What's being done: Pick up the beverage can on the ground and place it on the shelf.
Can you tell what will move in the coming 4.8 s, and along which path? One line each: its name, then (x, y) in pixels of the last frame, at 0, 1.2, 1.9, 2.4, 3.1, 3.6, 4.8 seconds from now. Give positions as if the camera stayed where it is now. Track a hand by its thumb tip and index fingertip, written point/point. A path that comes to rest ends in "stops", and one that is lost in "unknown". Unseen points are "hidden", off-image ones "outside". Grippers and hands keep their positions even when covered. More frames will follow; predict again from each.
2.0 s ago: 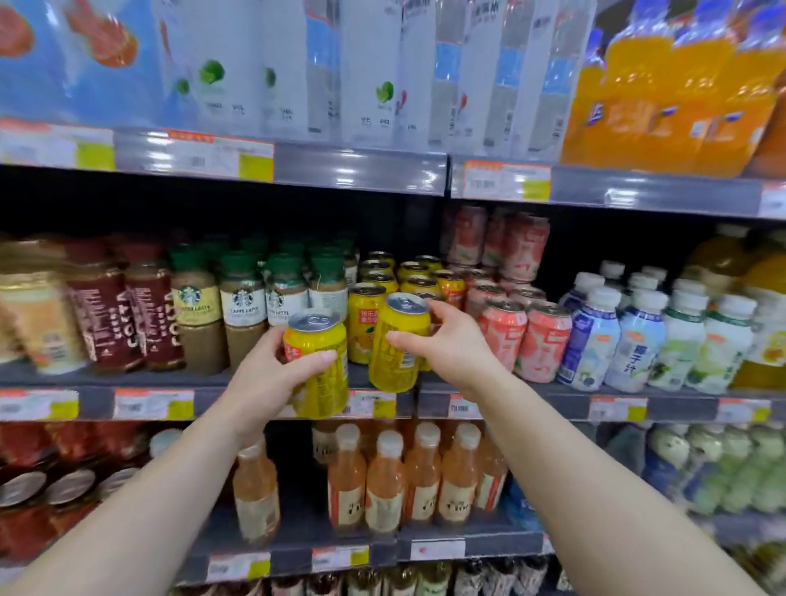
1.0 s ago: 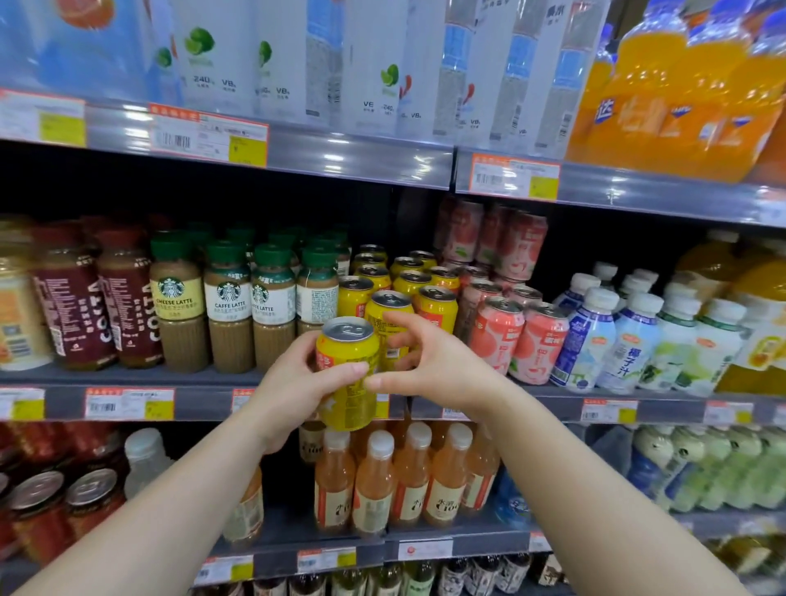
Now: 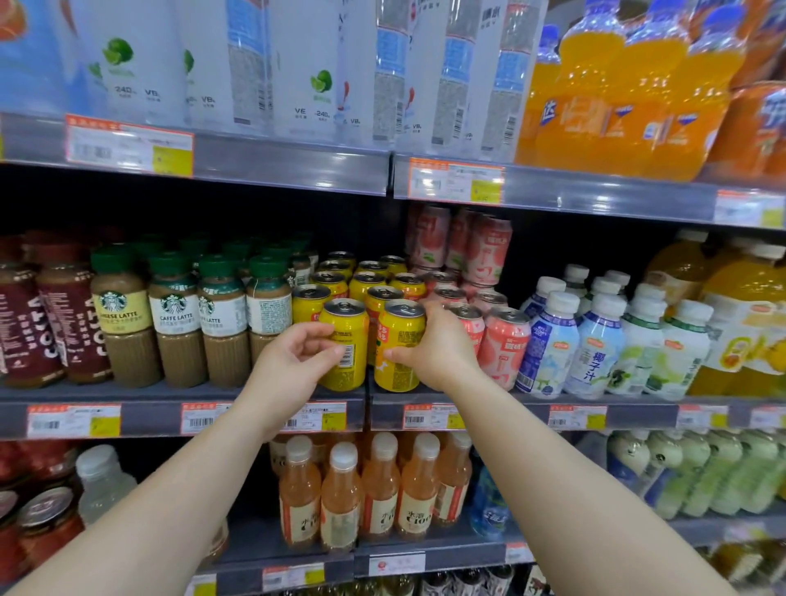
yellow orange-drink can: (381, 316) (381, 316) (381, 316) (377, 308) (400, 300) stops
yellow orange-drink can: (308, 308) (308, 308) hidden hidden hidden hidden (310, 326)
left hand: (341, 345)/(335, 324) (338, 334)/(356, 300) (355, 353)/(345, 304) (346, 359)/(324, 285) (334, 367)/(324, 294) (356, 377)/(358, 303) (304, 367)/(296, 317)
right hand: (379, 352)/(414, 302) (409, 327)/(404, 302) (393, 320)/(391, 292) (360, 299)/(369, 281) (409, 337)/(401, 294) (391, 328)/(391, 286) (311, 288)/(306, 278)

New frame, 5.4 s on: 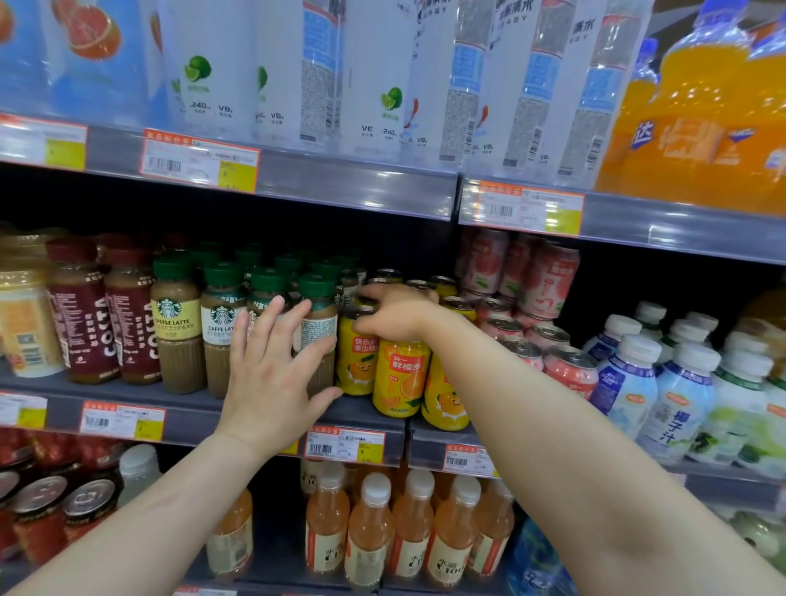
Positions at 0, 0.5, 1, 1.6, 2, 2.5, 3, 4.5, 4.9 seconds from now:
yellow orange-drink can: (400, 375) (400, 375) (394, 374) (399, 373) (408, 363) (406, 352) (405, 350) (402, 352) (409, 376)
left hand: (331, 395)/(322, 343) (340, 397)/(324, 345) (369, 396)/(342, 350) (401, 404)/(359, 337) (420, 383)/(382, 347) (411, 370)/(386, 367) (400, 377)/(393, 365) (383, 393)/(375, 368) (374, 390)/(364, 364)
right hand: (354, 322)/(358, 290) (359, 335)/(386, 298) (367, 368)/(394, 332) (464, 349)/(464, 309) (457, 379)/(455, 324) (471, 358)/(465, 321) (475, 385)/(446, 315) (389, 335)/(395, 297) (400, 358)/(399, 322)

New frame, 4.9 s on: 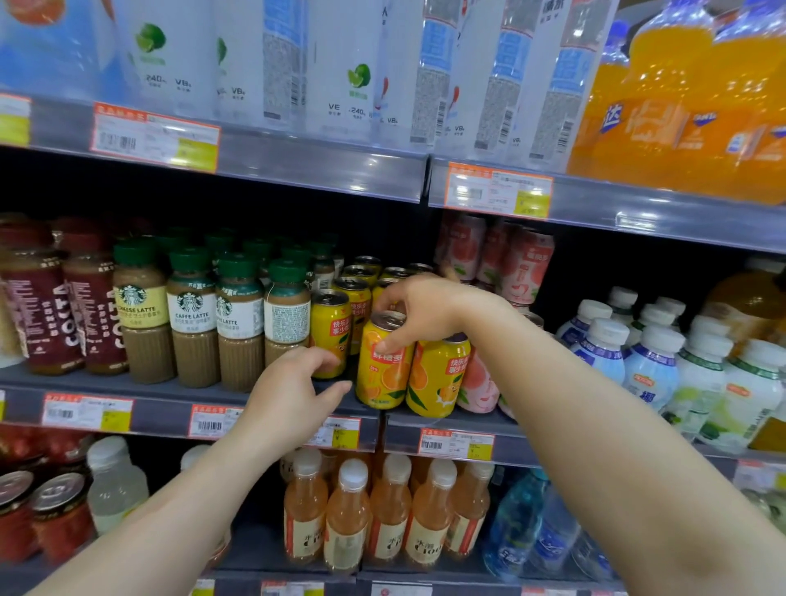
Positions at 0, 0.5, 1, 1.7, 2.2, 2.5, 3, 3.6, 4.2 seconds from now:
yellow orange-drink can: (329, 332) (330, 334) (329, 352) (339, 350) (343, 345) (345, 342) (349, 337) (342, 336) (340, 338)
left hand: (348, 376)/(339, 350) (329, 382)/(321, 355) (302, 381)/(290, 353) (379, 359)/(351, 295) (398, 374)/(392, 306) (372, 382)/(354, 317) (376, 373)/(352, 309) (376, 379)/(350, 306) (372, 386)/(348, 308)
right hand: (374, 344)/(374, 308) (333, 312)/(331, 284) (310, 320)/(333, 293) (427, 370)/(426, 307) (442, 307)/(440, 292) (445, 289)/(430, 305) (407, 307)/(397, 278) (388, 309)/(382, 293) (343, 306)/(341, 278)

